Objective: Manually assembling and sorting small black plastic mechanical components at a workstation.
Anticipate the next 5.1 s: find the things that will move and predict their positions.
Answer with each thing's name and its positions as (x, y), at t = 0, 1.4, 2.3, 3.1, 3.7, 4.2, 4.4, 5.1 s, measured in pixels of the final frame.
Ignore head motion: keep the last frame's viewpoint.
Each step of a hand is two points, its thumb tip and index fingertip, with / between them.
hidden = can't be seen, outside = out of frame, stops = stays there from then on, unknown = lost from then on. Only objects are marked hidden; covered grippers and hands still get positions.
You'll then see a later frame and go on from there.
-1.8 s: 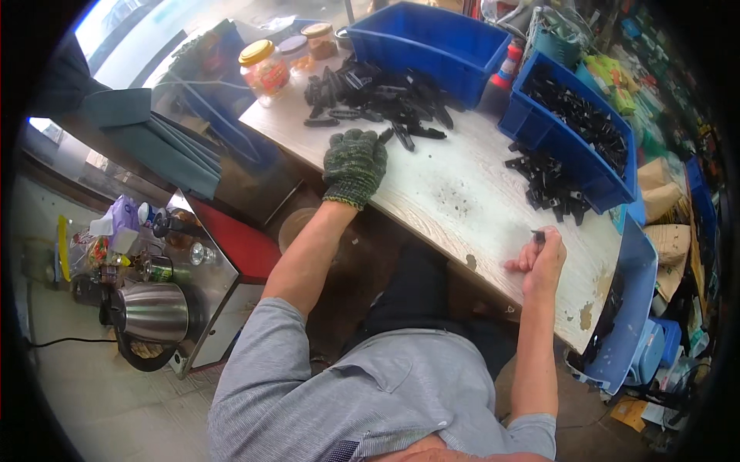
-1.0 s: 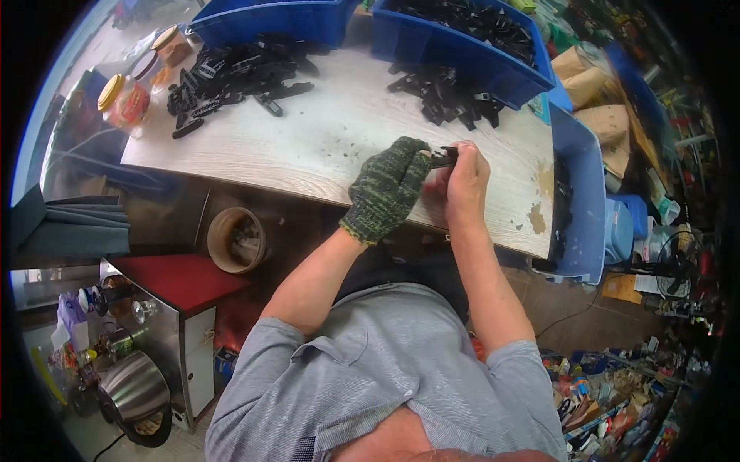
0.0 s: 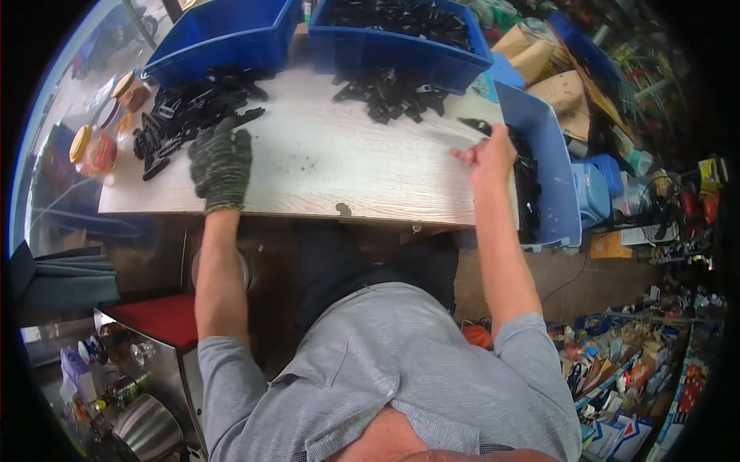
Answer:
long black plastic clip body: hidden (288, 142) (300, 137) (382, 157) (396, 155) (494, 119) hidden hidden
small black plastic lever: hidden (398, 147) (398, 151) (392, 149) (401, 152) (506, 126) hidden hidden
long black plastic clip body: hidden (301, 100) (301, 100) (301, 100) (301, 100) (311, 107) (315, 109) (327, 118)
left hand: (242, 132)/(228, 122) (388, 140)/(386, 131) (288, 155)/(280, 142) (362, 156)/(364, 146) (389, 159)/(384, 140) (299, 105)/(308, 88) (308, 108)/(317, 94) (319, 119)/(316, 104)
right hand: (494, 125)/(480, 131) (403, 149)/(402, 150) (406, 137)/(398, 157) (401, 139)/(393, 157) (406, 143)/(402, 159) (515, 119)/(501, 125) (510, 121)/(501, 129) (444, 97)/(447, 106)

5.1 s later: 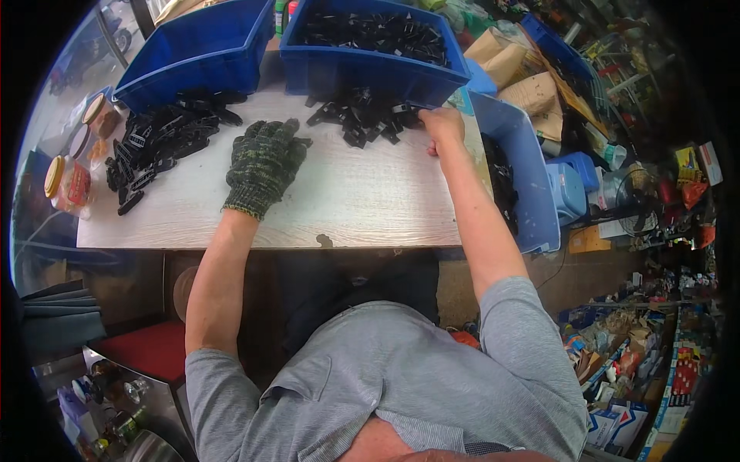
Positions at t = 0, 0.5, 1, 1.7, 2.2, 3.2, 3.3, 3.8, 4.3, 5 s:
long black plastic clip body: (303, 142) (289, 142) (289, 142) (300, 139) (385, 176) hidden hidden (469, 144) hidden hidden
small black plastic lever: (415, 118) (408, 142) (392, 158) (385, 165) (391, 166) hidden hidden (480, 147) hidden hidden
left hand: (295, 143)/(292, 127) (365, 151)/(362, 131) (381, 171)/(382, 148) (288, 142)/(284, 127) (374, 178)/(370, 168) (396, 166)/(389, 157) (383, 169)/(379, 162) (203, 149)/(204, 140) (240, 153)/(241, 144) (278, 163)/(260, 158)
right hand: (421, 113)/(424, 122) (413, 142)/(409, 149) (390, 159)/(390, 168) (391, 152)/(384, 170) (401, 153)/(394, 169) (412, 157)/(409, 173) (408, 159)/(405, 178) (488, 135)/(476, 143) (399, 133)/(406, 137) (407, 132)/(409, 142)

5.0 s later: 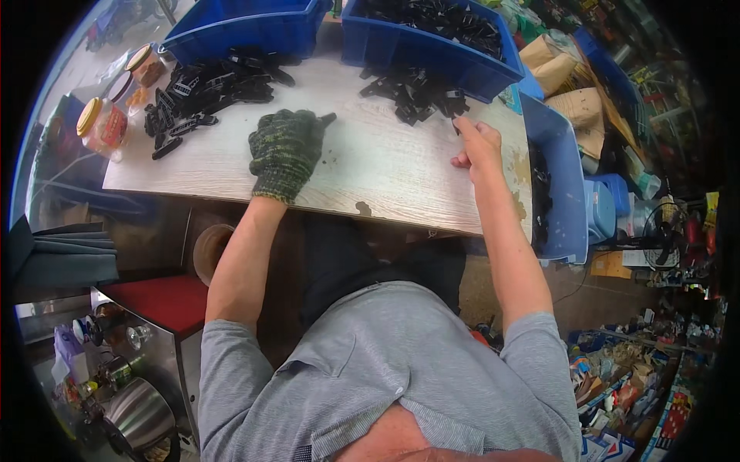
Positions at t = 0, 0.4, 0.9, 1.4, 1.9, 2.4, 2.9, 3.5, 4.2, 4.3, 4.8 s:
long black plastic clip body: (324, 120) (324, 126) (325, 134) (388, 151) (417, 156) (418, 153) (422, 156) hidden hidden hidden hidden
small black plastic lever: (456, 124) (412, 137) (408, 151) (423, 144) (423, 149) (423, 149) (436, 155) hidden hidden hidden hidden
left hand: (324, 127)/(306, 121) (377, 150)/(369, 125) (397, 169)/(395, 149) (378, 158)/(375, 147) (399, 161)/(401, 136) (413, 151)/(409, 136) (392, 136)/(394, 120) (364, 82)/(366, 75) (375, 90)/(376, 85) (375, 93)/(377, 87) (417, 135)/(417, 114)
right hand: (456, 118)/(456, 128) (417, 136)/(418, 147) (408, 136)/(410, 156) (432, 135)/(418, 147) (436, 140)/(430, 160) (434, 142)/(432, 160) (448, 148)/(438, 160) (545, 161)/(532, 163) (451, 129)/(442, 136) (445, 126)/(436, 135) (425, 123)/(412, 139)

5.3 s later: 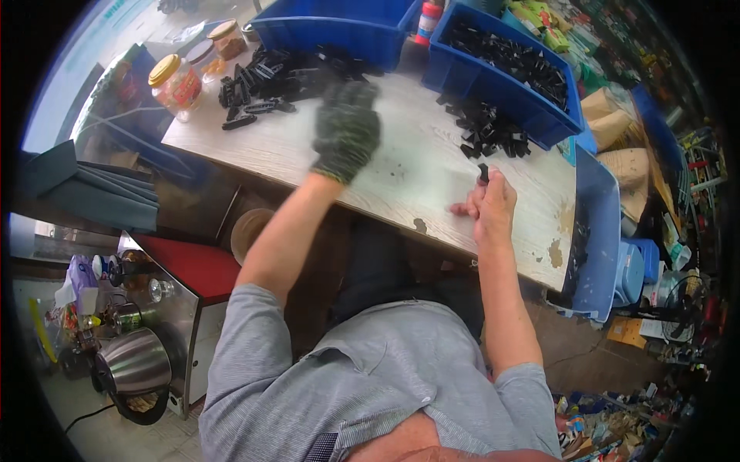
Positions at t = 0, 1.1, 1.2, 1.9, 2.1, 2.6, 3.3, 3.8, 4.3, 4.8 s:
long black plastic clip body: hidden hidden hidden (460, 181) (464, 185) (474, 188) (482, 189) (524, 189) hidden hidden
small black plastic lever: (483, 173) (478, 179) (477, 180) (477, 179) (481, 184) (484, 184) (485, 186) (535, 194) hidden hidden
left hand: (374, 111)/(378, 88) (387, 131)/(382, 128) (389, 134)/(383, 130) (440, 180)/(444, 167) (447, 182)/(453, 172) (457, 180)/(462, 172) (472, 184)/(476, 169) (461, 152)/(470, 140) (463, 153)/(467, 145) (494, 180)/(487, 174)
right hand: (495, 167)/(477, 181) (487, 170)/(479, 183) (486, 171)/(478, 184) (488, 173)/(481, 189) (493, 174)/(484, 192) (494, 173)/(484, 192) (495, 182)/(487, 197) (544, 189)/(534, 194) (561, 193)/(548, 194) (502, 173)/(490, 177)

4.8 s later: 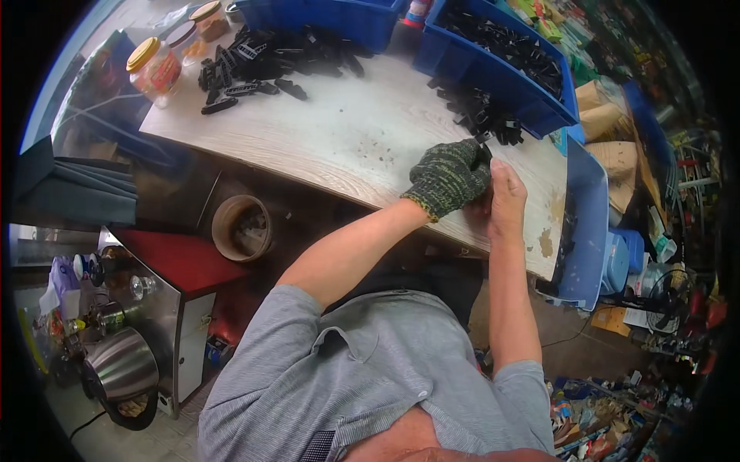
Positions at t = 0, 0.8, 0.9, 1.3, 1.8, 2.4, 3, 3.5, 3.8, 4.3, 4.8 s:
long black plastic clip body: (220, 105) (220, 105) (220, 105) (220, 105) (265, 102) (419, 156) (477, 177) (488, 180) (483, 183) stops
small black plastic lever: (486, 152) (489, 158) (489, 159) (488, 170) (492, 170) (489, 171) (484, 175) (495, 179) (491, 180) (488, 180) (485, 180)
left hand: (485, 165)/(478, 158) (485, 174)/(484, 142) (484, 174)/(484, 142) (363, 121)/(350, 97) (271, 112)/(262, 106) (403, 159)/(405, 153) (467, 168)/(467, 159) (467, 166)/(466, 152) (470, 170)/(470, 158) (485, 174)/(483, 159) (471, 176)/(467, 159)
right hand: (494, 159)/(481, 162) (494, 157)/(484, 167) (494, 157)/(483, 167) (498, 161)/(483, 173) (504, 162)/(489, 175) (501, 164)/(486, 175) (496, 168)/(484, 181) (505, 172)/(494, 183) (503, 172)/(492, 183) (504, 173)/(495, 190) (499, 172)/(486, 187)

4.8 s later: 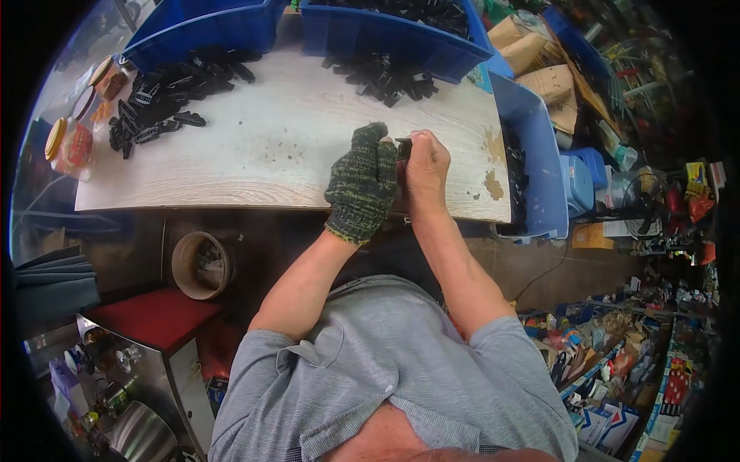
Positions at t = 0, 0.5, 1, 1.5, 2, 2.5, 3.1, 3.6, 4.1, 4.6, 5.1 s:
long black plastic clip body: (190, 119) (190, 119) (190, 119) (190, 119) (190, 119) (190, 119) (190, 119) (242, 122) (319, 132) (379, 142) (393, 140)
small black plastic lever: hidden hidden hidden hidden (421, 94) (411, 120) (379, 137) (387, 136) (390, 127) (389, 136) (413, 135)
left hand: (387, 144)/(379, 129) (374, 143)/(370, 134) (402, 145)/(392, 125) (394, 161)/(386, 139) (396, 164)/(391, 142) (414, 136)/(399, 122) (329, 134)/(312, 114) (219, 129)/(212, 123) (312, 140)/(307, 132) (371, 143)/(365, 123) (256, 129)/(258, 124)
right hand: (417, 131)/(408, 151) (414, 133)/(403, 146) (423, 133)/(416, 150) (490, 105)/(484, 110) (423, 85)/(432, 92) (415, 113)/(409, 120) (377, 121)/(371, 140) (389, 120)/(383, 139) (400, 116)/(388, 135) (400, 125)/(391, 144) (418, 124)/(410, 142)

